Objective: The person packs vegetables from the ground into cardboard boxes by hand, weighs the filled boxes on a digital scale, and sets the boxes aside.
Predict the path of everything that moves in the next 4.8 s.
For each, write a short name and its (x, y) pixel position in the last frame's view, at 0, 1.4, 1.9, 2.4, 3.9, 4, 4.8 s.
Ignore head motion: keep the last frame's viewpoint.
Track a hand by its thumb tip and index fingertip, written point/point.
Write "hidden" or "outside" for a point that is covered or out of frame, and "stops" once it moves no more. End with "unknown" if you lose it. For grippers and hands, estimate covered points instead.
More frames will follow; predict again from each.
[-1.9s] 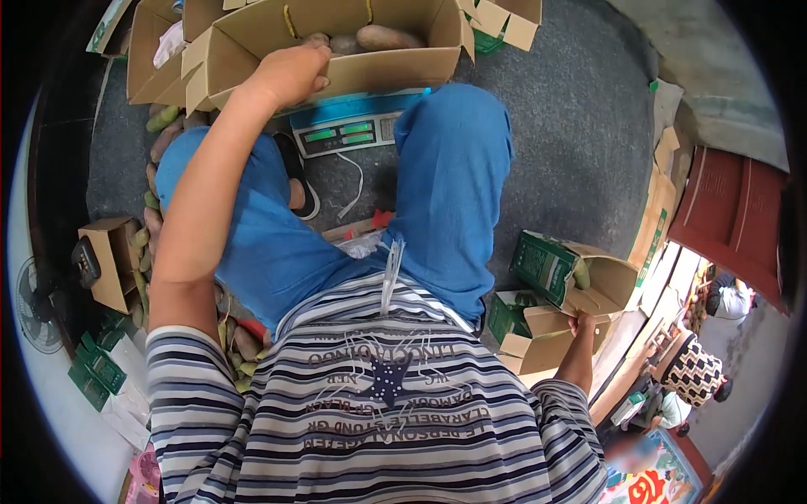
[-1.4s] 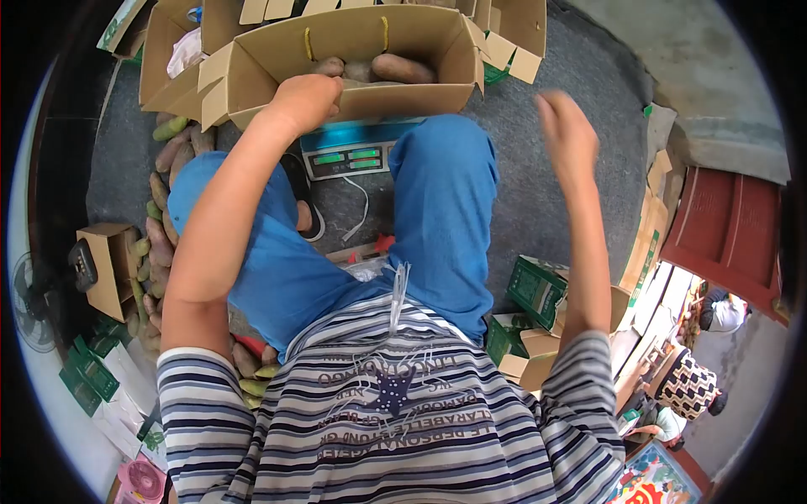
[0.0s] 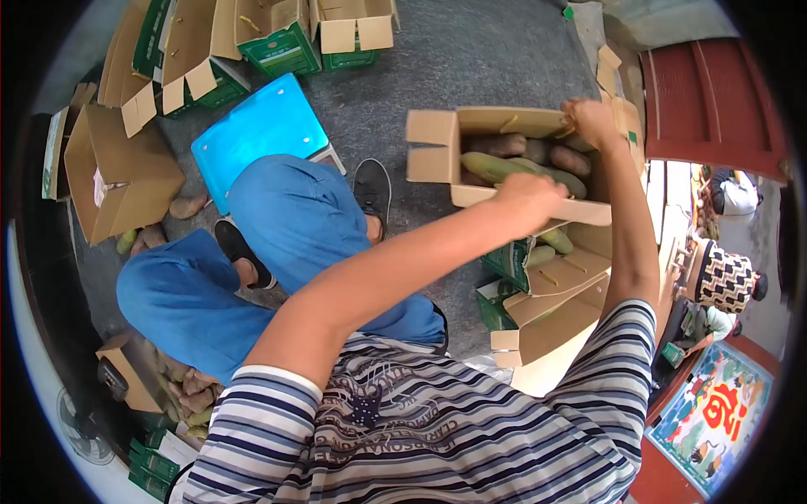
cardboard box filled with vegetables: (527, 161) (559, 181) (559, 181) (559, 181) hidden hidden hidden
open cardboard box with green sides: (353, 25) (353, 25) outside (395, 94) (176, 164) stops
left hand: (547, 202)/(551, 199) (169, 181)/(164, 166) (165, 184)/(158, 173) (172, 184)/(162, 171) (211, 224)/(212, 212) (215, 215)/(219, 200) (182, 342)/(174, 339)
right hand: (570, 117)/(570, 113) (393, 79)/(394, 72) (363, 45)/(369, 40) (416, 129)/(435, 114) (225, 185)/(220, 175) (231, 180)/(223, 170) (221, 184)/(216, 170)

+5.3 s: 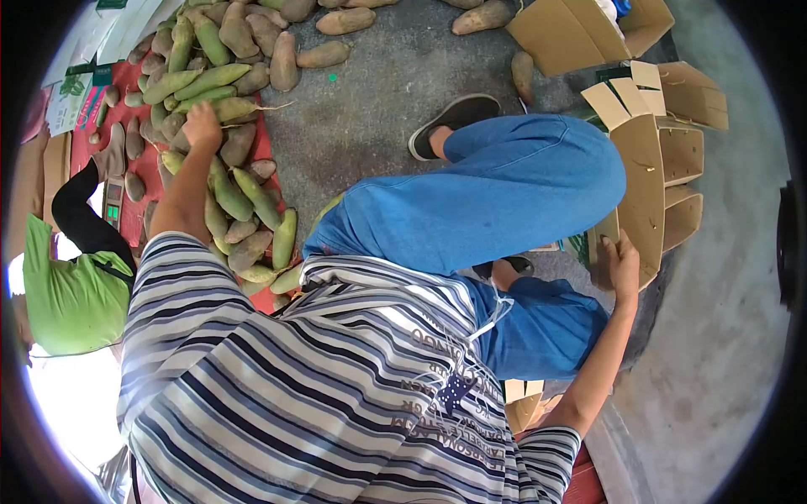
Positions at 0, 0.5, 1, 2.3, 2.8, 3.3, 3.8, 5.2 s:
long brown sweet potato: hidden hidden (388, 78) (449, 78) stops
green radish with thin root: (233, 108) (233, 108) (233, 108) (328, 65) (381, 30) stops
plump brown sweet potato: hidden hidden hidden hidden (331, 113) (346, 88) (477, 47) (477, 47)
pale green radish: hidden hidden hidden (327, 185) (327, 185) (327, 185) (328, 187) (441, 37)
left hand: (209, 116)/(206, 104) (215, 128)/(214, 123) (343, 90)/(336, 61) (322, 78)/(325, 50) (337, 82)/(313, 63) (355, 80)/(334, 94) (351, 154)/(336, 132) (324, 142)/(315, 111)

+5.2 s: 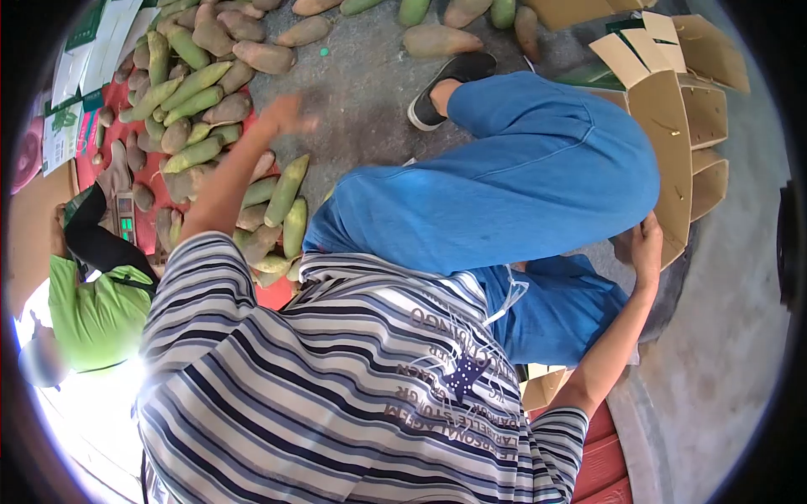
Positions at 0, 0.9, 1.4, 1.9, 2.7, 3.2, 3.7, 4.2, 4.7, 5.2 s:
green radish: (286, 189) (408, 8) outside stops
large green radish with long root: hidden hidden hidden hidden (378, 34) (419, 11) stops
oval pinkish sweet potato: hidden hidden (253, 167) (253, 167) (253, 167) (253, 167) (253, 167) (374, 29) (440, 20) (440, 20)
left hand: (315, 126)/(303, 96) (376, 36)/(349, 10) (267, 197)/(266, 182) (273, 187)/(272, 178) (389, 35)/(374, 9) (287, 171)/(279, 154) (288, 196)/(280, 181) (390, 40)/(371, 20) (298, 118)/(283, 108) (279, 167)/(264, 158)

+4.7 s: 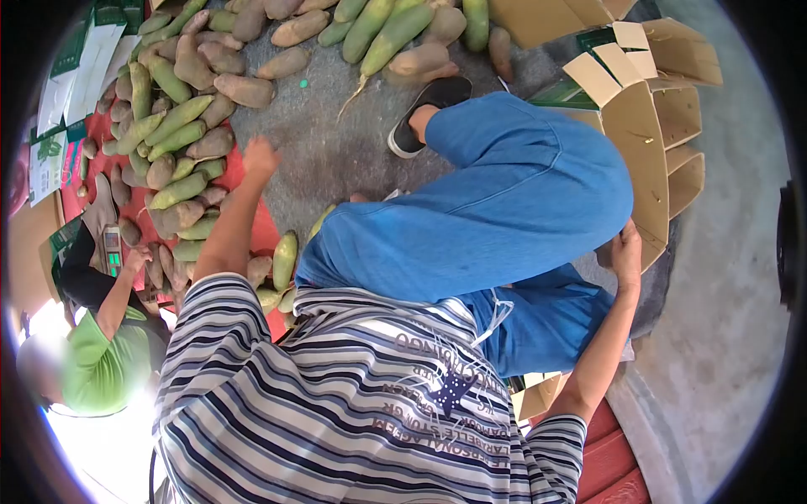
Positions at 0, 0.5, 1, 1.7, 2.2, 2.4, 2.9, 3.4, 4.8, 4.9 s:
small brown sweet potato: hidden (247, 205) (294, 111) (348, 48) hidden hidden hidden hidden hidden hidden
tapered brown sweet potato: hidden hidden hidden hidden (282, 131) (282, 131) (282, 131) (282, 131) (385, 91) (480, 68)
light green radish: (285, 260) (285, 260) (285, 260) (285, 260) (292, 242) (311, 170) (327, 56) stops
long light green radish: (322, 220) (322, 220) (322, 220) (322, 220) (322, 220) (322, 220) (322, 220) (324, 218) (356, 49) (356, 49)
left hand: (280, 151)/(265, 141) (264, 201)/(248, 192) (301, 117)/(282, 107) (286, 270)/(271, 250) (303, 237)/(288, 216) (321, 169)/(303, 144) (295, 126)/(288, 125) (327, 233)/(312, 221) (366, 88)/(364, 83) (434, 71)/(424, 48)

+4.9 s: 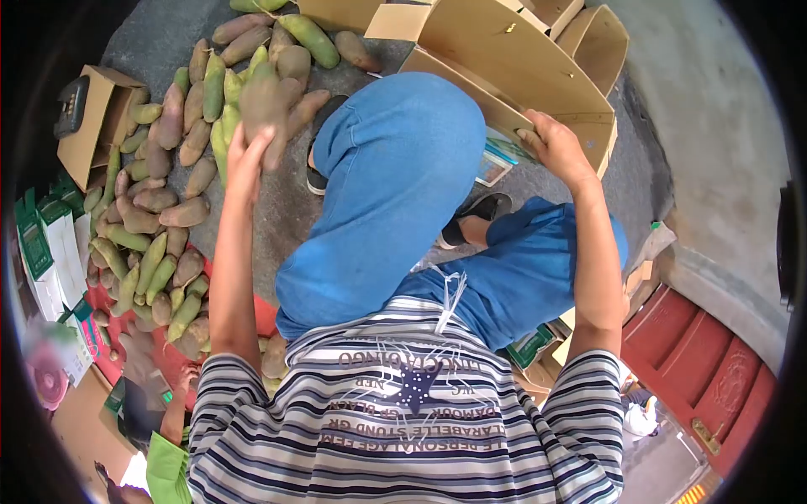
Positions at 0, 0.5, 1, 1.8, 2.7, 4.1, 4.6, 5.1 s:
open cardboard box with green sides: (514, 73) (533, 69) (512, 61) (523, 55) (518, 56) (519, 46) stops
tapered brown sweet potato: (264, 113) (462, 73) hidden hidden hidden hidden hidden hidden
elongated reddish sweet potato: (184, 213) (184, 213) (184, 213) (187, 214) (274, 203) (294, 160) stops
left hand: (268, 127)/(260, 111) (490, 47)/(473, 6) (237, 140)/(226, 132) (195, 199)/(199, 222) (292, 218)/(275, 213) (200, 257)/(196, 251) (200, 268)/(196, 265) (221, 273)/(199, 278)
right hand: (525, 134)/(522, 119) (524, 132)/(522, 112) (526, 124)/(527, 108) (548, 129)/(541, 110) (537, 126)/(537, 107) (541, 130)/(531, 105) stops

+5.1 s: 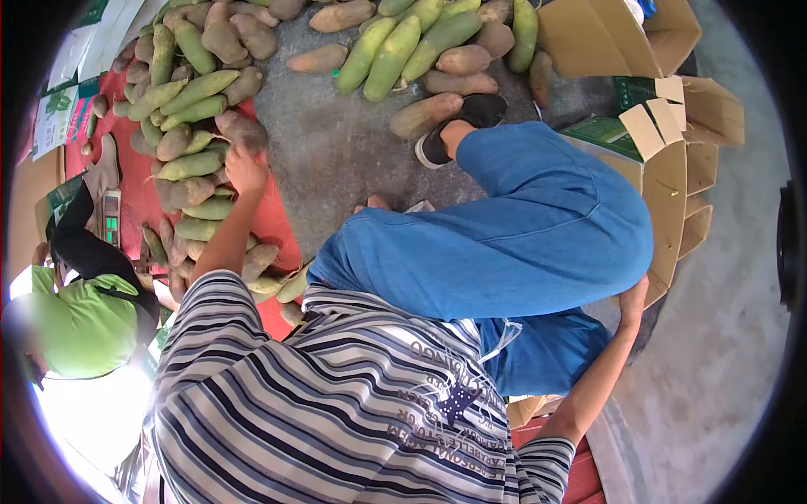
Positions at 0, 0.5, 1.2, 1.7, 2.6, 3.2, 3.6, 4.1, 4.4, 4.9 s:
open cardboard box with green sides: (658, 208) (651, 214) (650, 213) (646, 215) (644, 218) (642, 211) (647, 217) (657, 228) (646, 209) (645, 215)
elongated reddish sweet potato: (425, 115) (425, 115) (425, 115) (425, 115) (425, 115) (424, 107) (462, 89) (648, 226) (627, 232) hidden
purple-tipped sweet potato: (242, 131) (240, 130) (371, 135) (460, 70) (624, 195) (624, 195) (624, 195) hidden hidden hidden
left hand: (265, 153)/(238, 141) (260, 125)/(251, 144) (386, 148)/(354, 132) (488, 121)/(469, 70) (543, 78)/(540, 53) (422, 131)/(413, 95) (476, 127)/(469, 96) (673, 229)/(696, 203) (461, 77)/(457, 55) (389, 75)/(359, 59)

